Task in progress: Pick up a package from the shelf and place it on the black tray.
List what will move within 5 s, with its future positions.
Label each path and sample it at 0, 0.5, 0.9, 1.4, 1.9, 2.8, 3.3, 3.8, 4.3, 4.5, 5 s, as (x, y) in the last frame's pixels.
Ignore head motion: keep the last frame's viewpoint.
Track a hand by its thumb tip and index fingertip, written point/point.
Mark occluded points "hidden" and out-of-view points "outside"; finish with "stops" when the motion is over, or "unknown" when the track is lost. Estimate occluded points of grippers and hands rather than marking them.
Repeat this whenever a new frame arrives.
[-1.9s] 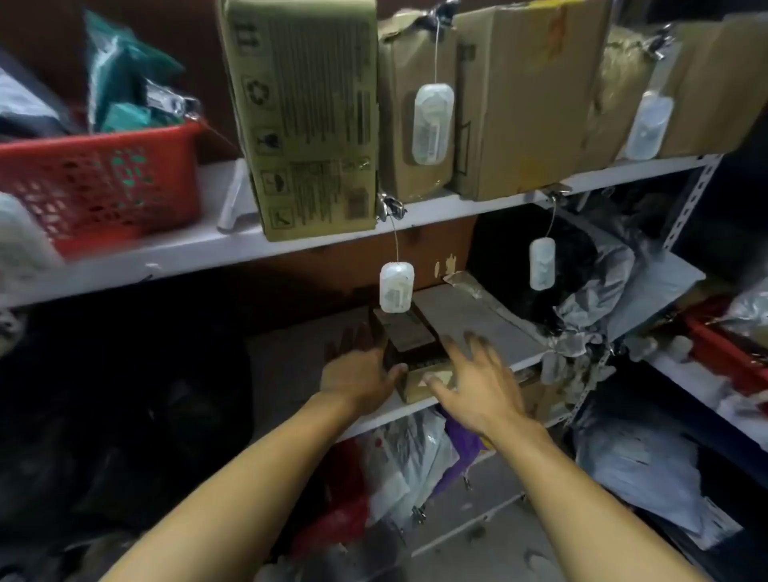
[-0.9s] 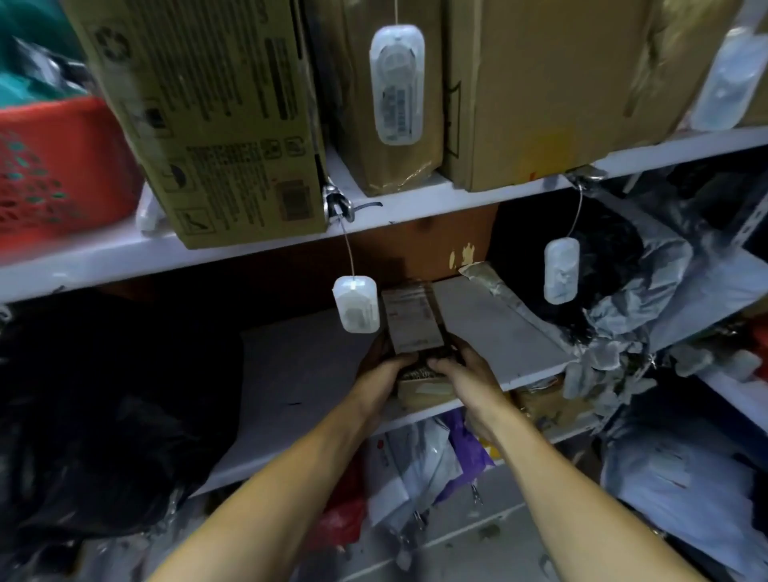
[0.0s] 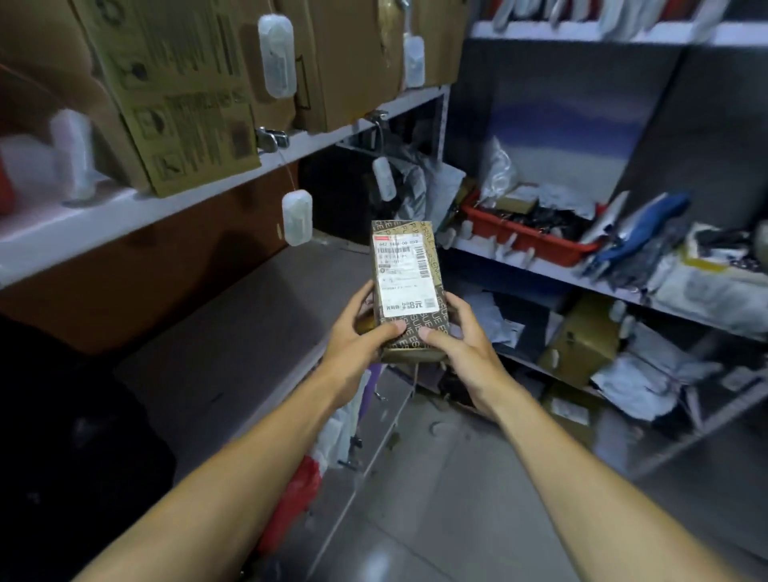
small patterned cardboard box with shipping label: (408, 288) (596, 317) outside outside hidden hidden hidden hidden hidden hidden hidden
left hand: (404, 327)/(382, 281) (573, 362)/(552, 300) outside outside unknown
right hand: (416, 331)/(434, 291) (597, 372)/(617, 329) outside outside unknown

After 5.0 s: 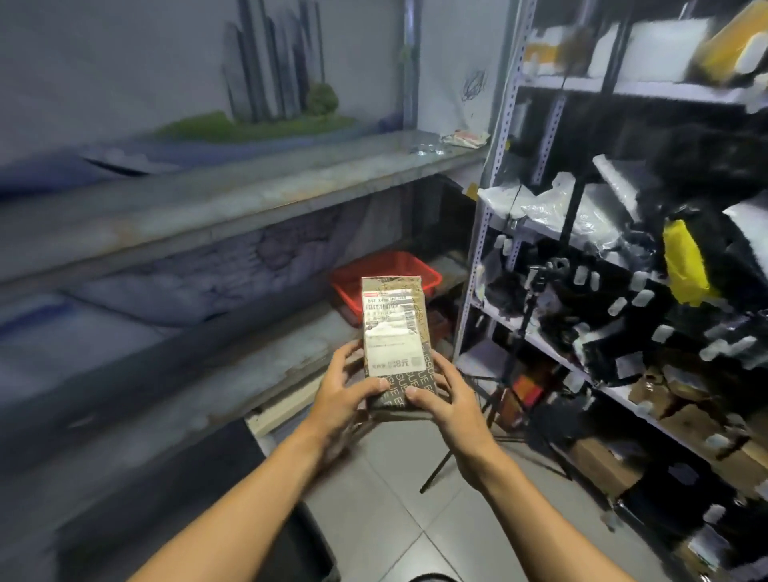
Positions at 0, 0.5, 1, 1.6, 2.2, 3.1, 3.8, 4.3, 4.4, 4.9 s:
small patterned cardboard box with shipping label: (397, 343) (251, 308) (173, 314) (103, 339) (109, 420) (202, 496) (226, 509) (201, 497) (197, 497) (193, 499)
left hand: (389, 385)/(373, 344) (243, 335)/(226, 305) (168, 339)/(144, 315) (110, 362)/(74, 351) (117, 442)/(79, 442) (202, 512)/(185, 515) (229, 526)/(214, 528) (202, 516)/(191, 512) (197, 517)/(187, 512) (190, 520)/(183, 516)
right hand: (402, 392)/(421, 349) (261, 341)/(274, 310) (189, 342)/(200, 314) (142, 357)/(135, 337) (147, 430)/(129, 411) (228, 506)/(211, 480) (245, 517)/(232, 499) (215, 506)/(208, 491) (210, 509)/(204, 494) (207, 511)/(202, 502)

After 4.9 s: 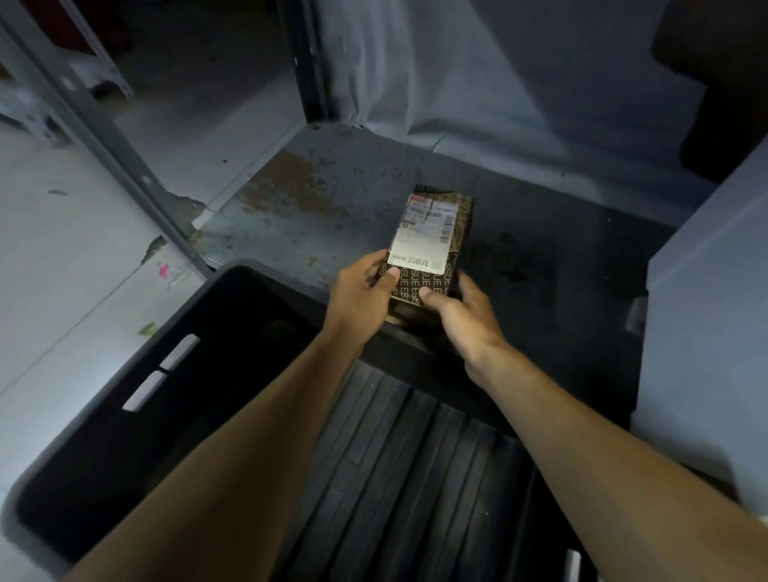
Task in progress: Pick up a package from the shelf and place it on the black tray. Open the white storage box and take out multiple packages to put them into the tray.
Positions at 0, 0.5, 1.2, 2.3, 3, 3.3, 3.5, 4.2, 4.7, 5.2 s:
small patterned cardboard box with shipping label: (427, 248) (433, 259) (462, 313) stops
left hand: (391, 275)/(390, 257) (403, 271)/(380, 234) outside/(621, 316) outside outside unknown
right hand: (424, 296)/(432, 271) (434, 292)/(462, 254) unknown

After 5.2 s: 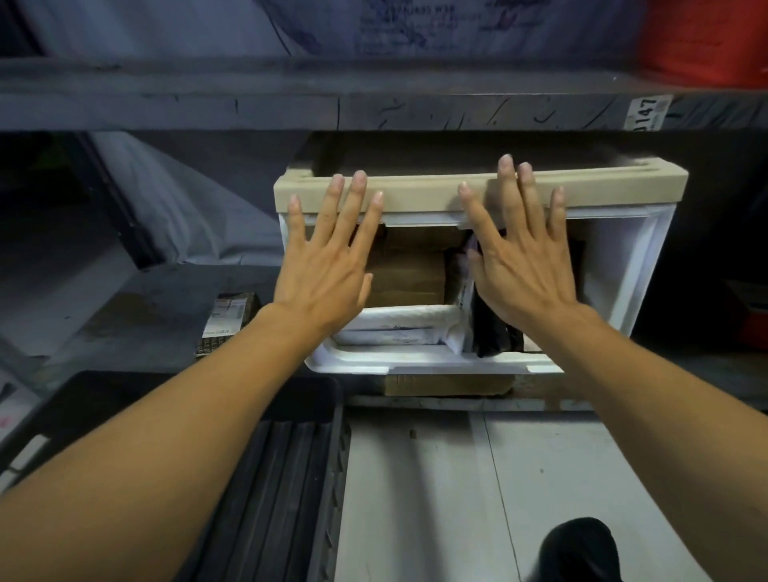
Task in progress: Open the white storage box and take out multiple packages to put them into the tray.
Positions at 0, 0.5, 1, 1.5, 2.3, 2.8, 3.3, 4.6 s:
translucent ribbed storage box lid: (442, 220) (394, 234) stops
white padded bubble mailer: (398, 318) (398, 318) (379, 306) (376, 249) (244, 244) (285, 318) (252, 319) (268, 305)
left hand: (375, 271)/(371, 189) (358, 291)/(370, 245) (341, 322)/(343, 286) (327, 288)/(328, 265) (180, 277)/(192, 258) (180, 277)/(190, 268) (218, 294)/(232, 279) (222, 294)/(183, 258)
right hand: (474, 244)/(476, 176) (474, 265)/(471, 213) (430, 295)/(427, 296) (469, 198)/(465, 188) (385, 288)/(378, 283) (407, 289)/(413, 272) (341, 332)/(332, 328) (350, 298)/(342, 278)

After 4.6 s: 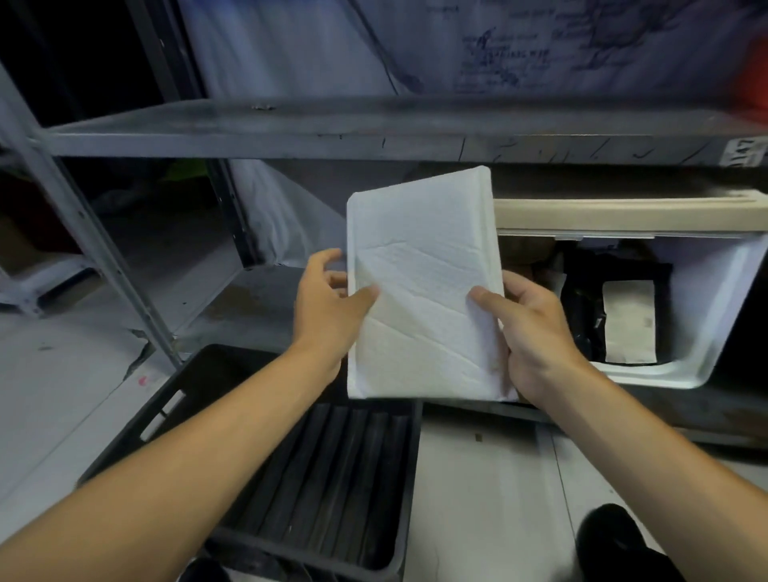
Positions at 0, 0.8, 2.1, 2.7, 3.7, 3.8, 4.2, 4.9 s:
white padded bubble mailer: (425, 288) (360, 333) (363, 451) (366, 465) (366, 472) stops
pale plastic mailer with handwritten numbers: (462, 336) (462, 336) (462, 336) (462, 336) (462, 336) (462, 336) (466, 338) (482, 303)
left hand: (377, 281)/(352, 253) (318, 300)/(333, 303) (320, 452)/(331, 429) (330, 458)/(336, 434) (390, 351)/(388, 296) (403, 348)/(403, 300) (429, 353)/(435, 330) (424, 294)/(426, 287)
right hand: (473, 291)/(466, 276) (423, 341)/(420, 316) (370, 451)/(382, 457) (350, 458)/(373, 452) (473, 370)/(468, 313) (491, 367)/(482, 312) (507, 338)/(499, 329) (535, 268)/(524, 276)

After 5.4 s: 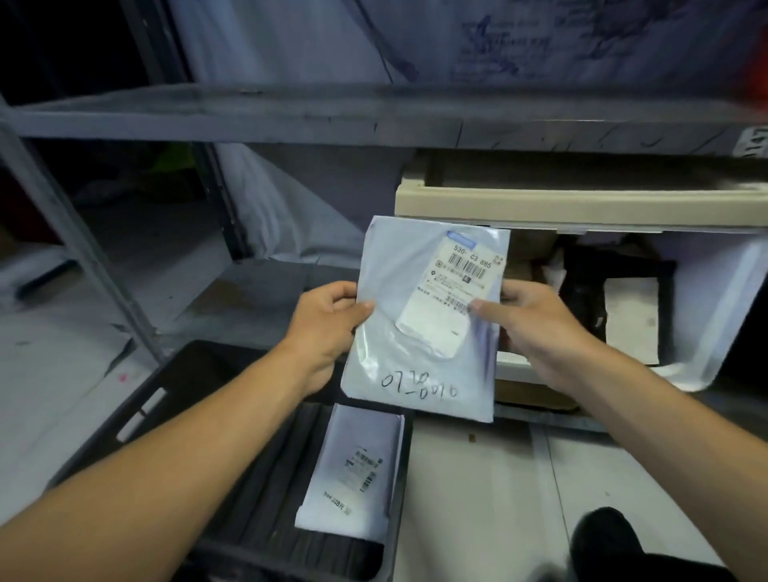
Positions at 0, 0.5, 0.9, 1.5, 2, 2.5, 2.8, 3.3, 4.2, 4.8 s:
pale plastic mailer with handwritten numbers: (427, 318) (444, 308) (420, 306) (412, 312) (417, 293) (400, 314) (393, 337) (342, 394) (348, 448) (356, 452)
left hand: (369, 307)/(375, 303) (391, 318)/(385, 278) (434, 275)/(439, 278) (380, 284)/(395, 278) (428, 281)/(408, 276) (365, 290)/(382, 283) (353, 298)/(363, 301) (295, 375)/(309, 368) (308, 439)/(324, 420) (324, 453)/(332, 435)
right hand: (470, 301)/(462, 287) (480, 290)/(470, 284) (432, 305)/(415, 289) (455, 309)/(453, 299) (441, 297)/(445, 302) (444, 309)/(456, 298) (445, 327)/(449, 325) (387, 386)/(387, 380) (356, 450)/(372, 454) (351, 492)/(367, 458)

